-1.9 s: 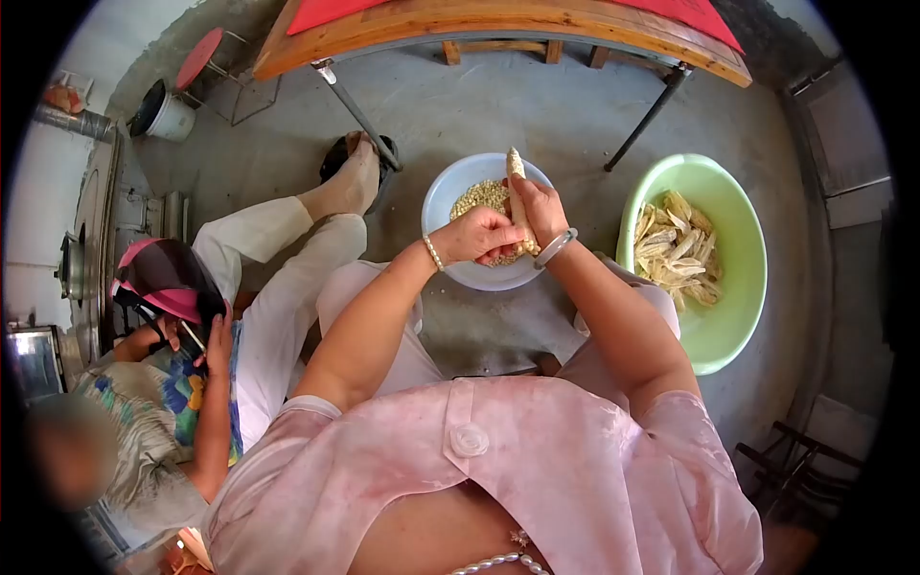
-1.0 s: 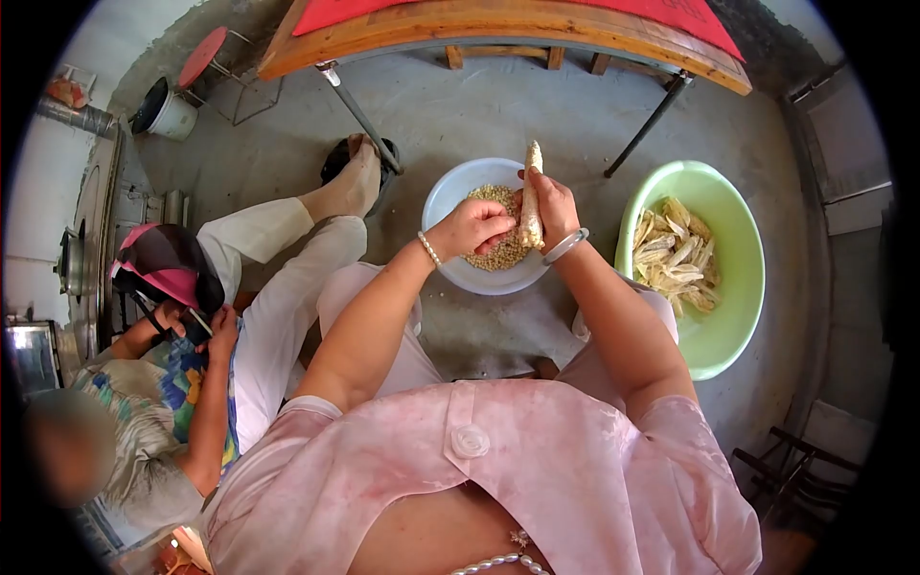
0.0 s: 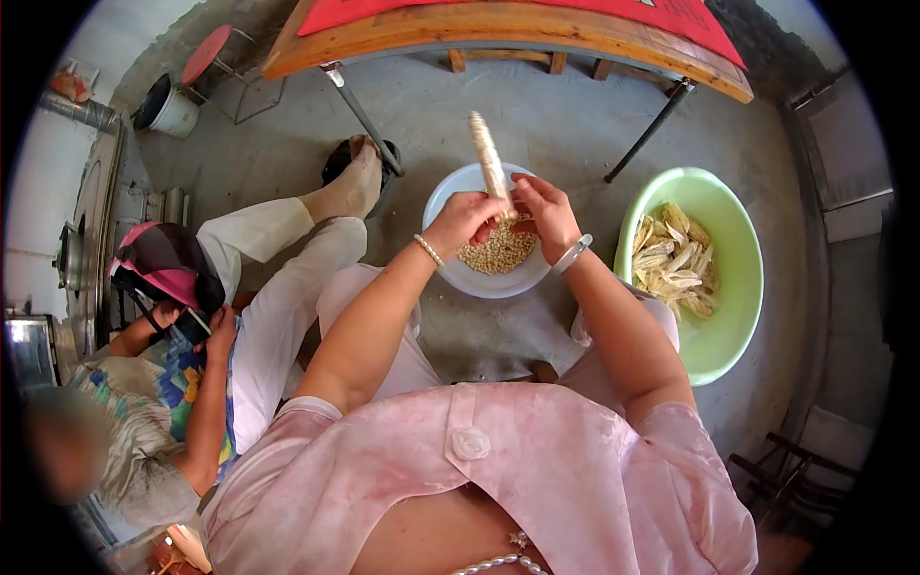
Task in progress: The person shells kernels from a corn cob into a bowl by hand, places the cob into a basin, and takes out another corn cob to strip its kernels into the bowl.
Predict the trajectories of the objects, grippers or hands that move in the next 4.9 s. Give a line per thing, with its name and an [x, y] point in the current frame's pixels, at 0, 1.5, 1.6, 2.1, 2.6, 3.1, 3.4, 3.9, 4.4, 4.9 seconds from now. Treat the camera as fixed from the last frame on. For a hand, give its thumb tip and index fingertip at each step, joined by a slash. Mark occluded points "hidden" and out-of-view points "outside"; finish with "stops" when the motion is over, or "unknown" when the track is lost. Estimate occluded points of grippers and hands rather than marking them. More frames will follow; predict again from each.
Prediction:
pale corn cob: [490, 167] [476, 165] [478, 164] [495, 171] [502, 177] [504, 177] [504, 177] [515, 175] [507, 188] [518, 184]
left hand: [502, 199]/[502, 217] [501, 204]/[493, 226] [501, 202]/[493, 225] [510, 213]/[502, 231] [509, 212]/[501, 233] [511, 212]/[508, 231] [511, 212]/[508, 230] [506, 213]/[515, 196] [508, 220]/[513, 211] [511, 213]/[508, 210]
right hand: [519, 180]/[511, 179] [507, 202]/[490, 192] [510, 198]/[490, 193] [515, 190]/[497, 212] [519, 189]/[501, 212] [524, 187]/[497, 203] [526, 187]/[498, 203] [528, 184]/[512, 203] [519, 193]/[511, 219] [527, 193]/[513, 212]

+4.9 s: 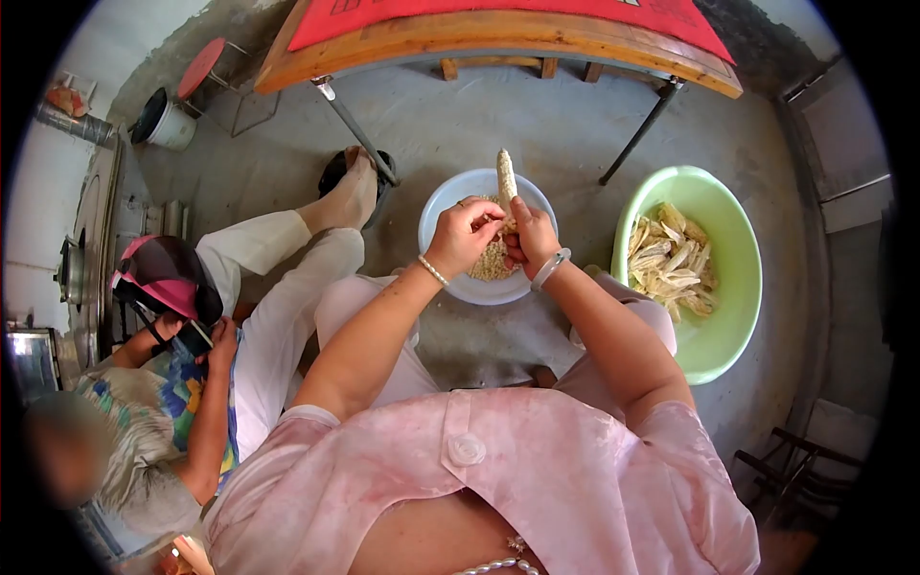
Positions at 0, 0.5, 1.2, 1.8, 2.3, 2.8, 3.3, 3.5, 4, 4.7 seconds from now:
pale corn cob: [507, 190] [510, 175] [507, 187] [493, 173] [499, 174] [501, 174] [505, 170] [505, 175] [497, 174] [481, 169]
left hand: [500, 219]/[498, 216] [501, 225]/[496, 228] [499, 222]/[498, 221] [504, 215]/[501, 231] [504, 221]/[504, 230] [506, 221]/[512, 223] [490, 214]/[485, 220] [491, 207]/[487, 228] [501, 213]/[503, 231] [486, 203]/[491, 211]
right hand: [516, 198]/[504, 218] [513, 193]/[505, 201] [517, 192]/[502, 210] [511, 189]/[492, 202] [518, 192]/[491, 199] [520, 188]/[493, 198] [515, 185]/[501, 198] [513, 190]/[505, 206] [505, 192]/[497, 209] [473, 256]/[450, 217]

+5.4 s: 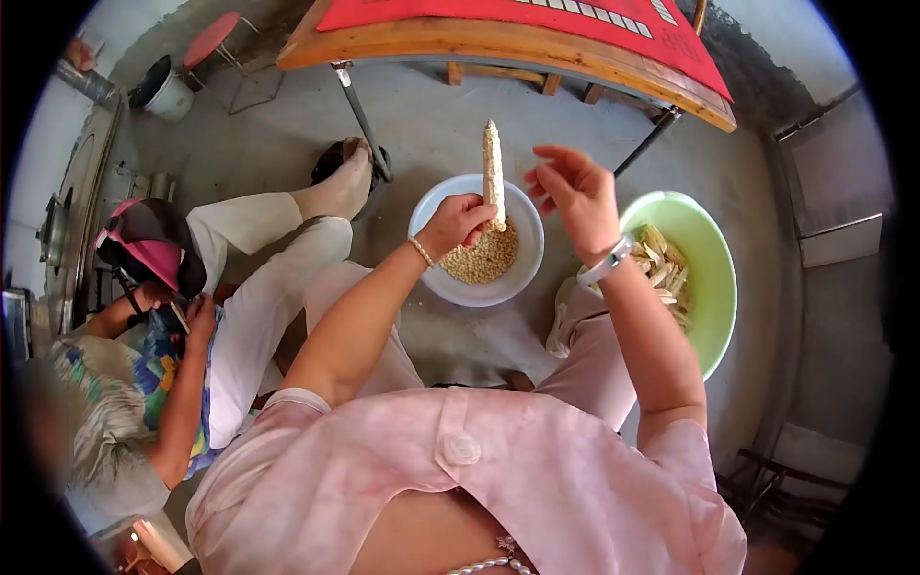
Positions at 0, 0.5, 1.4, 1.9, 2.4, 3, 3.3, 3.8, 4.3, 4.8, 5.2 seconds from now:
pale corn cob: [493, 175] [501, 189] [515, 189] [524, 182] [525, 189] [549, 171] [542, 175] [540, 182] [525, 189] [524, 204] [527, 208]
left hand: [494, 207]/[493, 222] [504, 219]/[500, 236] [509, 230]/[498, 248] [508, 226]/[492, 246] [515, 230]/[506, 248] [497, 221]/[488, 233] [491, 229]/[482, 233] [509, 221]/[500, 238] [517, 239]/[506, 257] stops
right hand: [539, 168]/[534, 153] [504, 190]/[490, 204] [516, 188]/[502, 199] [519, 180]/[509, 192] [529, 182]/[512, 196] [533, 170]/[530, 184] [526, 180]/[532, 193] [518, 188]/[529, 196] [516, 182]/[516, 191] [525, 186]/[512, 198] [531, 189]/[516, 199]

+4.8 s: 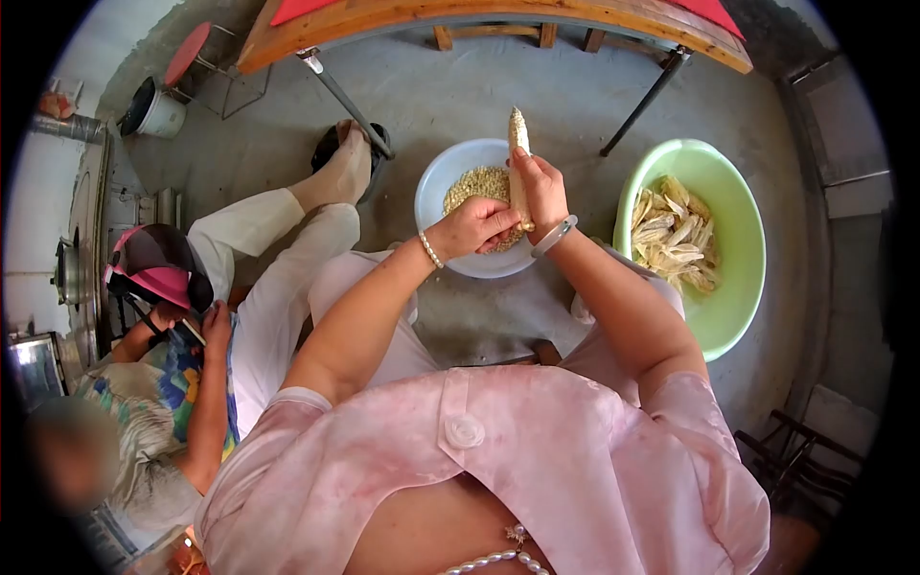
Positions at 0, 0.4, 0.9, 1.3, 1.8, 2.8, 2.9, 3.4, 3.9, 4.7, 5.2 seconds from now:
pale corn cob: [520, 170] [525, 174] [540, 150] [496, 174] [542, 150] [538, 158] [539, 158] [555, 145] [543, 153] [537, 158] [535, 157]
left hand: [518, 213]/[505, 237] [517, 216]/[507, 236] [499, 197]/[494, 214] [486, 224]/[485, 211] [488, 172]/[489, 206] [496, 186]/[497, 212] [496, 184]/[497, 210] [489, 168]/[493, 188] [508, 194]/[493, 214] [498, 189]/[488, 214] [490, 182]/[490, 204]
right hand: [518, 149]/[507, 164] [526, 152]/[513, 165] [541, 128]/[533, 140] [486, 168]/[488, 164] [534, 130]/[536, 144] [536, 134]/[531, 146] [536, 134]/[531, 146] [548, 124]/[546, 137] [534, 132]/[537, 150] [546, 131]/[531, 149] [547, 130]/[531, 148]

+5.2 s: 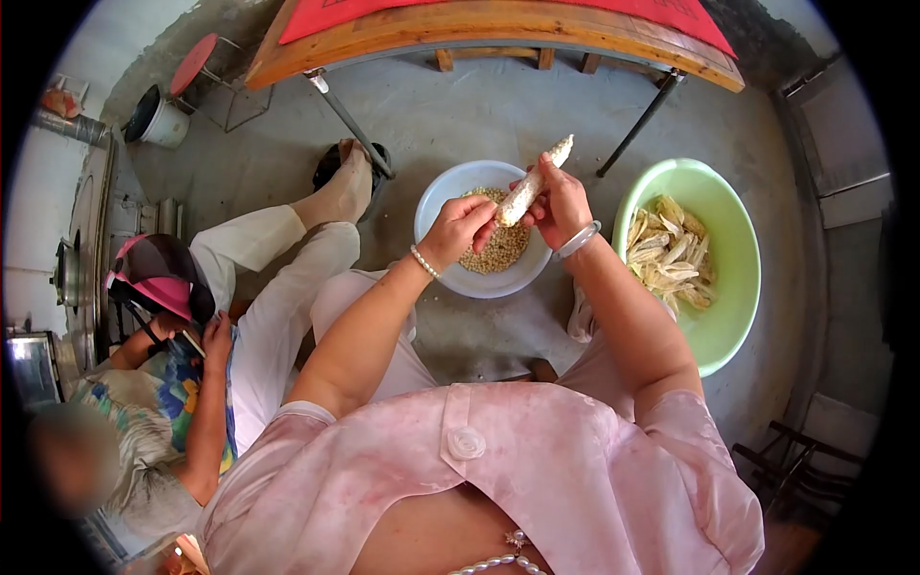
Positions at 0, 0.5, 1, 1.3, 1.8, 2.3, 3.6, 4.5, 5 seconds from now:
pale corn cob: [533, 181] [549, 164] [535, 175] [533, 176] [531, 184] [542, 169] [533, 180] [533, 182] [541, 166]
left hand: [490, 206]/[490, 226] [495, 200]/[491, 220] [505, 219]/[497, 242] [506, 218]/[497, 240] [503, 219]/[497, 242] [494, 202]/[491, 224] [488, 200]/[484, 226] [496, 208]/[491, 234] [485, 206]/[487, 224]
right hand: [545, 155]/[530, 172] [542, 152]/[541, 161] [528, 161]/[526, 177] [526, 161]/[524, 176] [530, 162]/[523, 180] [541, 152]/[536, 166] [535, 162]/[526, 177] [538, 162]/[526, 175] [533, 155]/[530, 163]

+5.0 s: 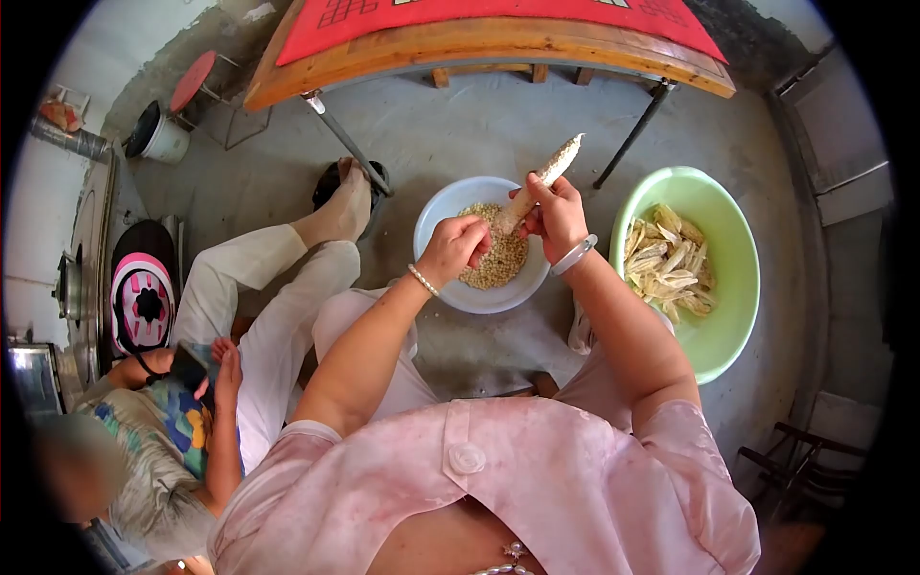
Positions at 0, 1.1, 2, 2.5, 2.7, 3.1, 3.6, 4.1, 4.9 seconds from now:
pale corn cob: [538, 185] [495, 168] [533, 155] [660, 175] [706, 257] [685, 349] [656, 317] [656, 317] hidden
green plastic basin: [684, 273] [684, 273] [684, 273] [684, 273] [684, 273] [684, 273] [684, 273] [684, 279] [653, 389]
left hand: [483, 228]/[486, 245] [501, 232]/[498, 242] [494, 268]/[490, 253] [483, 277]/[477, 262] [478, 287]/[472, 272] [449, 311]/[444, 297] [468, 335]/[462, 322] [468, 328]/[462, 316] [461, 329]/[458, 318]
right hand: [530, 176]/[527, 184] [499, 215]/[499, 212] [533, 200]/[540, 193] [657, 217]/[659, 218] [707, 283]/[701, 293] [694, 366]/[688, 369] [645, 359]/[660, 345] [630, 357]/[638, 349] [635, 434]/[634, 430]

